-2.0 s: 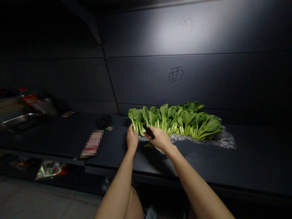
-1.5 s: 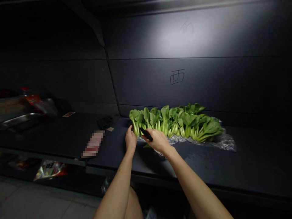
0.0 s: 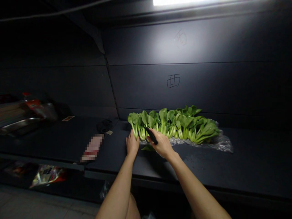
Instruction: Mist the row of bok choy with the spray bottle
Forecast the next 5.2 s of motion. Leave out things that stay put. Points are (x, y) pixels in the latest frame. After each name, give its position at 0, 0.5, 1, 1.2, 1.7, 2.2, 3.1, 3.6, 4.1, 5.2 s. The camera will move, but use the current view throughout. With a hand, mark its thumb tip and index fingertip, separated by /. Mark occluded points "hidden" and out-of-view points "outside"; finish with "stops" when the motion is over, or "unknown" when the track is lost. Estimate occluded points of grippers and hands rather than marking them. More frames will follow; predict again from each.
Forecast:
clear spray bottle with black nozzle: (157, 146) (162, 145) (163, 145) (164, 145) (162, 146) (162, 146) (161, 147) (159, 149) (159, 149) (173, 146)
left hand: (137, 136)/(133, 129) (139, 136)/(135, 128) (138, 135)/(136, 128) (139, 134)/(134, 128) (136, 133)/(131, 127) (138, 135)/(137, 129) (135, 132)/(132, 127) (134, 132)/(133, 127) (134, 132)/(133, 126) (143, 132)/(141, 125)
right hand: (148, 137)/(148, 129) (153, 136)/(153, 129) (154, 135)/(154, 129) (155, 135)/(154, 129) (152, 139)/(152, 133) (152, 138)/(152, 133) (151, 140)/(150, 136) (149, 143)/(151, 140) (149, 143)/(150, 140) (162, 136)/(163, 135)

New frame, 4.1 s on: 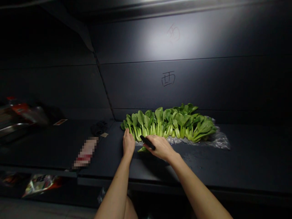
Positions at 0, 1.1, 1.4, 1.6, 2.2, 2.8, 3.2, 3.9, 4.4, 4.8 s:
clear spray bottle with black nozzle: (156, 150) (170, 146) (172, 146) (173, 145) (178, 145) (180, 145) (179, 145) (184, 145) (187, 145) (189, 144)
left hand: (130, 133)/(129, 127) (139, 133)/(137, 126) (141, 133)/(140, 126) (141, 133)/(140, 126) (143, 134)/(141, 127) (143, 134)/(142, 127) (145, 134)/(144, 127) (146, 135)/(145, 127) (147, 135)/(147, 128) (149, 135)/(149, 128)
right hand: (145, 145)/(146, 141) (159, 137)/(159, 135) (161, 137)/(161, 135) (163, 135)/(164, 134) (167, 133)/(168, 132) (169, 132)/(171, 131) (168, 133)/(169, 132) (174, 131)/(175, 132) (178, 131)/(178, 130) (179, 131)/(180, 128)

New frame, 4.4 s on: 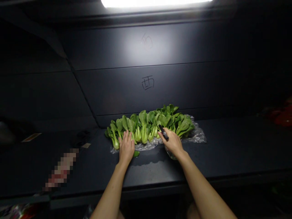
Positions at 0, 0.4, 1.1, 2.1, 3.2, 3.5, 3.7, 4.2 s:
clear spray bottle with black nozzle: (169, 144) (171, 144) (176, 144) (178, 142) (179, 143) (178, 144) (178, 143) (183, 144)
left hand: (132, 140)/(132, 132) (134, 140)/(134, 132) (140, 140)/(139, 132) (142, 138)/(141, 130) (141, 137)/(141, 129) (141, 139)/(141, 131) stops
right hand: (159, 132)/(161, 131) (161, 132)/(162, 129) (167, 131)/(168, 131) (170, 128)/(171, 128) (171, 129)/(172, 131) (169, 130)/(171, 130) (171, 129)/(172, 131) (176, 128)/(177, 130)

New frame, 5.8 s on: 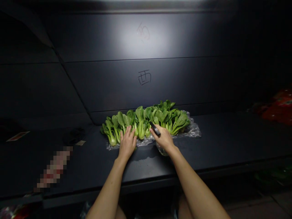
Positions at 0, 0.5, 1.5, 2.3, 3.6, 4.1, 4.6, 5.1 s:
clear spray bottle with black nozzle: (161, 141) (155, 142) (152, 142) (149, 143) (146, 144) (144, 145) (142, 147) (142, 147)
left hand: (135, 136)/(135, 129) (130, 137)/(129, 130) (129, 138)/(126, 128) (129, 139)/(126, 129) (129, 141)/(125, 131) (119, 137)/(111, 131) (119, 139)/(117, 132) (118, 138)/(115, 131)
right hand: (150, 129)/(152, 129) (145, 131)/(146, 130) (143, 130)/(144, 131) (139, 134)/(141, 133) (135, 135)/(137, 135) (133, 136)/(136, 137) (131, 139)/(134, 138) (131, 139)/(133, 137)

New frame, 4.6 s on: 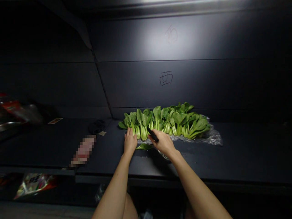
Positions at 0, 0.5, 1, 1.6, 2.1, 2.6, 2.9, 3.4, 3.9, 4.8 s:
left hand: (135, 135)/(133, 128) (134, 134)/(131, 127) (135, 134)/(131, 127) (134, 133)/(130, 126) (136, 133)/(134, 126) (137, 133)/(135, 126) (132, 134)/(129, 128) (131, 133)/(127, 128) (124, 134)/(124, 129) (127, 133)/(126, 128)
right hand: (149, 136)/(151, 135) (149, 136)/(150, 135) (149, 135)/(150, 133) (148, 136)/(150, 135) (149, 134)/(151, 133) (150, 135)/(152, 133) (149, 134)/(151, 132) (149, 135)/(151, 134) (144, 138)/(146, 137) (144, 139)/(145, 136)

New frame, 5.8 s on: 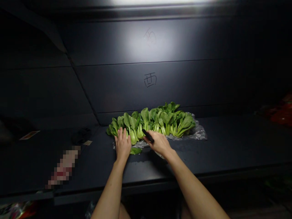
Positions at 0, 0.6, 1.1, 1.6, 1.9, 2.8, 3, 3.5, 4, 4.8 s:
clear spray bottle with black nozzle: (155, 145) (160, 145) (162, 144) (165, 143) (167, 143) (177, 142) (177, 142) (180, 142) stops
left hand: (129, 136)/(126, 129) (135, 136)/(133, 128) (137, 137)/(135, 128) (139, 137)/(136, 129) (139, 137)/(137, 129) (142, 139)/(142, 130) unknown
right hand: (144, 137)/(146, 136) (150, 135)/(151, 133) (153, 132)/(154, 131) (156, 132)/(157, 131) (158, 131)/(160, 130) (168, 129)/(169, 130) (169, 129)/(170, 129) (171, 128)/(172, 129) (171, 129)/(172, 129) (173, 128)/(174, 129)

